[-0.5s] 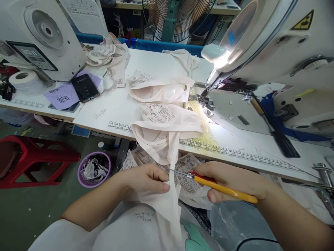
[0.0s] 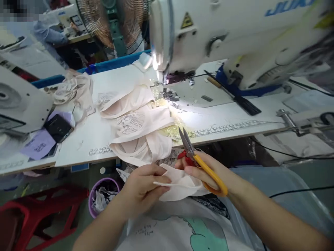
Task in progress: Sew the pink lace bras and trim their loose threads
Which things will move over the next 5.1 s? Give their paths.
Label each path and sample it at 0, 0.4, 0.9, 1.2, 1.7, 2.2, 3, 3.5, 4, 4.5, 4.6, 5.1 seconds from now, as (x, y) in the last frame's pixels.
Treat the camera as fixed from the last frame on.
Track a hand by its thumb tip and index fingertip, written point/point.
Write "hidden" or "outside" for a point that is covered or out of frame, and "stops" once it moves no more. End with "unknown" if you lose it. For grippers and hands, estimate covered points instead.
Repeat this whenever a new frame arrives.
scissors with red and yellow handles: (187, 172) (179, 173) (204, 184) (198, 173) (179, 176) (206, 179) (218, 176) (209, 175) (189, 182) (190, 184) (189, 184) (192, 182)
pink lace bra: (177, 185) (186, 188) (174, 184) (180, 191) (179, 188) (182, 185) (184, 183) (176, 184) (179, 182) (167, 187) stops
left hand: (167, 188)/(174, 187) (184, 206)/(197, 202) (167, 178)/(171, 180) (171, 191)/(181, 187) (183, 203)/(191, 201) (171, 185)/(178, 184) (172, 178)/(166, 159) (168, 178)/(164, 177) (174, 187)/(180, 183) (168, 174)/(163, 177) (168, 174)/(162, 177) (171, 176)/(166, 176)

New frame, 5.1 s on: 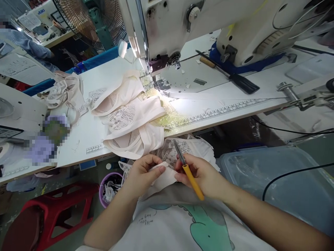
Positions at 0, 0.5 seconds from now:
scissors with red and yellow handles: (187, 170) (214, 186)
left hand: (166, 166)/(162, 167) (176, 166)/(170, 169)
right hand: (172, 175)/(181, 172) (204, 198)/(215, 186)

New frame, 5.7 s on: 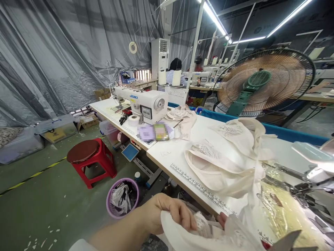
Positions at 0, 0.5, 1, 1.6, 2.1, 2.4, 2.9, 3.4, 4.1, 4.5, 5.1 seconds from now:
pink lace bra: (209, 236) (196, 218) (212, 248) outside outside outside outside outside outside outside outside
left hand: (176, 224)/(170, 228) (180, 204)/(172, 215) (154, 200)/(158, 204) outside outside outside outside outside outside outside outside/(240, 241)

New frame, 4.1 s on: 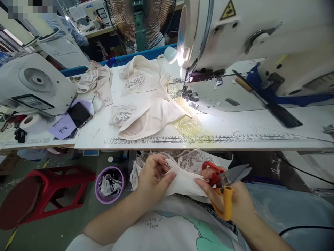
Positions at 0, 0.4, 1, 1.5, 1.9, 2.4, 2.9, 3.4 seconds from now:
scissors with red and yellow handles: (223, 184) (227, 184) (228, 186) (206, 188) (205, 188) (211, 188) (214, 204) (213, 200)
pink lace bra: (183, 183) (189, 181) (187, 182) (179, 191) (164, 184) (171, 184) stops
left hand: (173, 173)/(164, 167) (177, 174)/(173, 174) (173, 173)/(167, 155) (185, 186)/(185, 189) (172, 174)/(167, 174) (178, 175)/(171, 177) (182, 174)/(172, 176) (178, 173)/(170, 176)
right hand: (198, 178)/(205, 184) (200, 179)/(205, 183) (199, 179)/(202, 183) (185, 186)/(193, 189) (185, 189)/(185, 181) (195, 195)/(203, 191) (200, 214)/(215, 209) (196, 201)/(216, 204)

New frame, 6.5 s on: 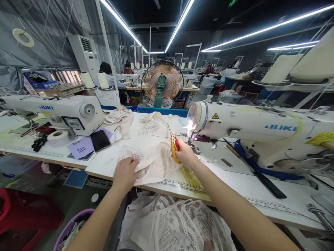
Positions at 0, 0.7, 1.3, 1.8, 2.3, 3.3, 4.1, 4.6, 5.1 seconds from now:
scissors with red and yellow handles: (174, 145) outside outside outside (228, 243) (217, 246) outside outside outside
pink lace bra: (151, 162) outside outside outside outside (188, 242) (191, 242) (188, 239) (195, 243)
left hand: (132, 169)/(139, 159) (146, 241)/(151, 231) outside (190, 247)/(175, 249) (183, 245)/(170, 247) (177, 228)/(184, 237) (174, 224)/(175, 199) (173, 223)/(169, 220) (178, 231)/(188, 218)
right hand: (170, 146)/(172, 148) outside unknown

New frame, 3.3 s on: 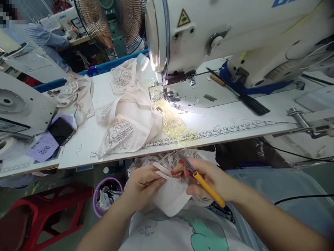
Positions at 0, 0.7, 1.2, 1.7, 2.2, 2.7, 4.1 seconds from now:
scissors with red and yellow handles: (199, 179) (205, 179) (205, 182) (198, 183) (196, 190) (197, 187) (226, 196)
left hand: (164, 180)/(172, 184) (162, 177)/(158, 158) (162, 176)/(159, 174) (165, 183)/(170, 171) (169, 178)/(167, 181) (169, 176)/(167, 178) (177, 176)/(174, 180)
right hand: (187, 192)/(184, 176) (186, 179)/(193, 181) (187, 179)/(190, 174) (180, 180)/(184, 178) (178, 187)/(184, 182) (178, 186)/(184, 187) (202, 195)/(219, 197)

